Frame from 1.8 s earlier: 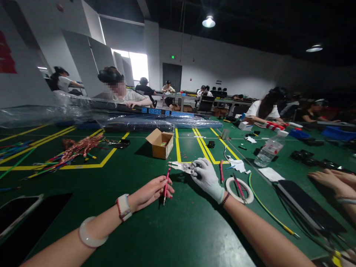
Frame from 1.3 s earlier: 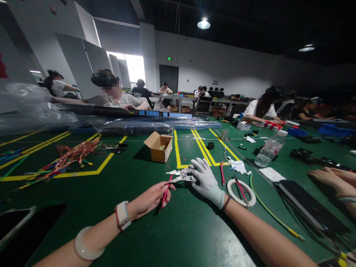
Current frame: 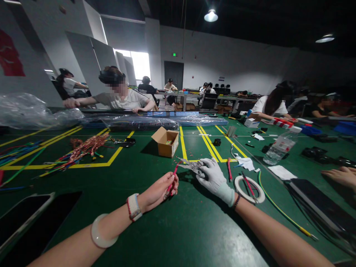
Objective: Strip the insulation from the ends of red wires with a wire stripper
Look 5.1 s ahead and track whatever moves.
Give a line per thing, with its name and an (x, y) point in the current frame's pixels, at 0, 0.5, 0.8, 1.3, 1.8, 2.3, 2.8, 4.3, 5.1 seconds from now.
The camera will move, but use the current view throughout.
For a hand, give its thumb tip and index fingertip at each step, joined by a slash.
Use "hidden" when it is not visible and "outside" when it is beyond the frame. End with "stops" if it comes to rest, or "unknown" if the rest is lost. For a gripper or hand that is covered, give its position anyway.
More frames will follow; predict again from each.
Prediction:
short red wire with metal lug: (171, 182) (172, 181) (175, 174) (171, 174) (167, 172) (170, 175) (174, 181) (171, 184) (174, 181)
metal wire stripper with gray handles: (197, 168) (197, 174) (198, 175) (195, 179) (195, 175) (202, 166) (200, 173) stops
left hand: (177, 176)/(177, 181) (178, 176)/(179, 180) (180, 174)/(181, 178) (175, 173)/(178, 174) (171, 171)/(173, 175) (171, 178)/(174, 178) (173, 182)/(176, 182) (175, 185)/(175, 186) (175, 182)/(176, 185)
right hand: (200, 175)/(199, 173) (197, 180)/(204, 186) (197, 183)/(205, 193) (196, 185)/(201, 197) (200, 186)/(198, 195) (210, 172)/(203, 168) (207, 178)/(200, 169) (207, 180)/(206, 178) (207, 179)/(202, 174)

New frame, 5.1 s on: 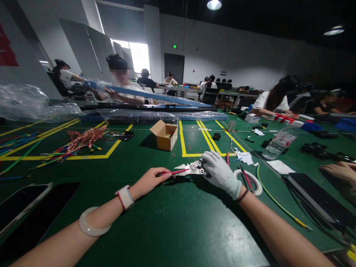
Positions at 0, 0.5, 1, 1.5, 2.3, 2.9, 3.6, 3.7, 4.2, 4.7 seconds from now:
short red wire with metal lug: (172, 173) (173, 174) (170, 175) (166, 177) (168, 183) (168, 188) (174, 179) (174, 180) (174, 183) (174, 187)
metal wire stripper with gray handles: (199, 168) (199, 170) (199, 173) (199, 172) (198, 169) (198, 169) (206, 160) (203, 161) (194, 169) (195, 170)
left hand: (173, 174)/(174, 177) (172, 175)/(174, 177) (172, 175)/(174, 178) (172, 176)/(173, 179) (175, 179)/(179, 186) (178, 185)/(178, 186) (177, 181)/(175, 181) (178, 182)/(176, 181) (180, 185)/(178, 184) (179, 186)/(179, 181)
right hand: (205, 171)/(200, 167) (207, 173)/(201, 168) (206, 176)/(205, 177) (205, 175)/(206, 176) (204, 170)/(201, 170) (202, 174)/(197, 163) (208, 168)/(207, 154) (206, 169)/(205, 156) (195, 177)/(197, 163) (198, 174)/(197, 168)

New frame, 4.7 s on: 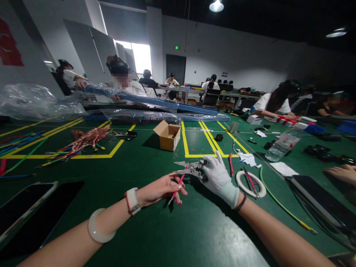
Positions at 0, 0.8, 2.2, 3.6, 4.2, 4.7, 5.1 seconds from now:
right hand: (201, 175)/(200, 168) (203, 177)/(204, 177) (198, 176)/(195, 168) (204, 176)/(203, 177) (210, 174)/(203, 168) (210, 174)/(209, 173) (211, 173)/(209, 173)

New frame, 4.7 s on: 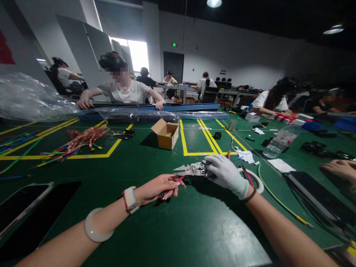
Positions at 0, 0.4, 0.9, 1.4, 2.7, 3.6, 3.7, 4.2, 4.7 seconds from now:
metal wire stripper with gray handles: (201, 169) (200, 168) (200, 168) (197, 170) (195, 168) (196, 170) (197, 170) (194, 169) (191, 169)
right hand: (209, 171)/(207, 171) (210, 171)/(207, 171) (208, 171)/(202, 165) (202, 175)/(197, 164) (203, 174)/(197, 164) (200, 177)/(202, 178) (200, 177)/(202, 177) (201, 175)/(196, 166) (195, 176)/(194, 171)

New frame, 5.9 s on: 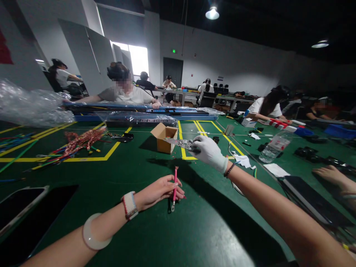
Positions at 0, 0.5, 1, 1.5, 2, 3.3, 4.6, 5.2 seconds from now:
short red wire with metal lug: (175, 188) (174, 190) (172, 188) (170, 183) (170, 181) (169, 179) stops
metal wire stripper with gray handles: (189, 145) (175, 125) (191, 135) (208, 163) (200, 166) (197, 174) (195, 187) (195, 190)
left hand: (180, 184)/(180, 185) (180, 186)/(180, 187) (177, 182)/(181, 183) (176, 180)/(181, 177) (176, 175)/(177, 180) (176, 175)/(178, 180) (176, 176)/(176, 181) (176, 176)/(174, 182)
right hand: (192, 152)/(192, 150) (180, 122)/(171, 123) (192, 137)/(187, 134) (205, 168)/(213, 174) (205, 174)/(205, 174) (200, 182)/(206, 186) (196, 201)/(202, 208) (199, 198)/(210, 206)

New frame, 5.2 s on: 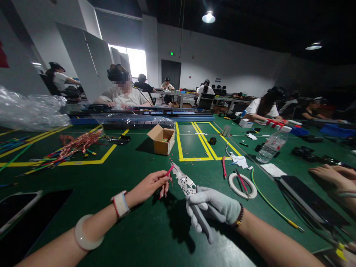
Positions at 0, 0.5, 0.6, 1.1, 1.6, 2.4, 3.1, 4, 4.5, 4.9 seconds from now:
short red wire with metal lug: (165, 179) (167, 177) (166, 177) (160, 169) (170, 178) (170, 181) (169, 182) (164, 185) (166, 184) (169, 181)
metal wire stripper with gray handles: (190, 191) (192, 186) (190, 186) (194, 177) (200, 170) (194, 176) (194, 179) (194, 180) (196, 177) (195, 175)
left hand: (172, 178)/(170, 184) (171, 178)/(172, 183) (171, 177)/(171, 183) (165, 169)/(168, 173) (170, 179)/(172, 184) (170, 182)/(174, 182) (169, 183)/(173, 183) (171, 186)/(169, 195) (171, 183)/(171, 192) (172, 183)/(170, 191)
right hand: (194, 199)/(206, 208) (194, 192)/(202, 205) (194, 190)/(197, 206) (201, 178)/(198, 199) (203, 177)/(205, 182) (204, 182)/(196, 169) (202, 184)/(200, 181) (202, 183)/(202, 183) (202, 181)/(202, 182) (201, 181)/(196, 178)

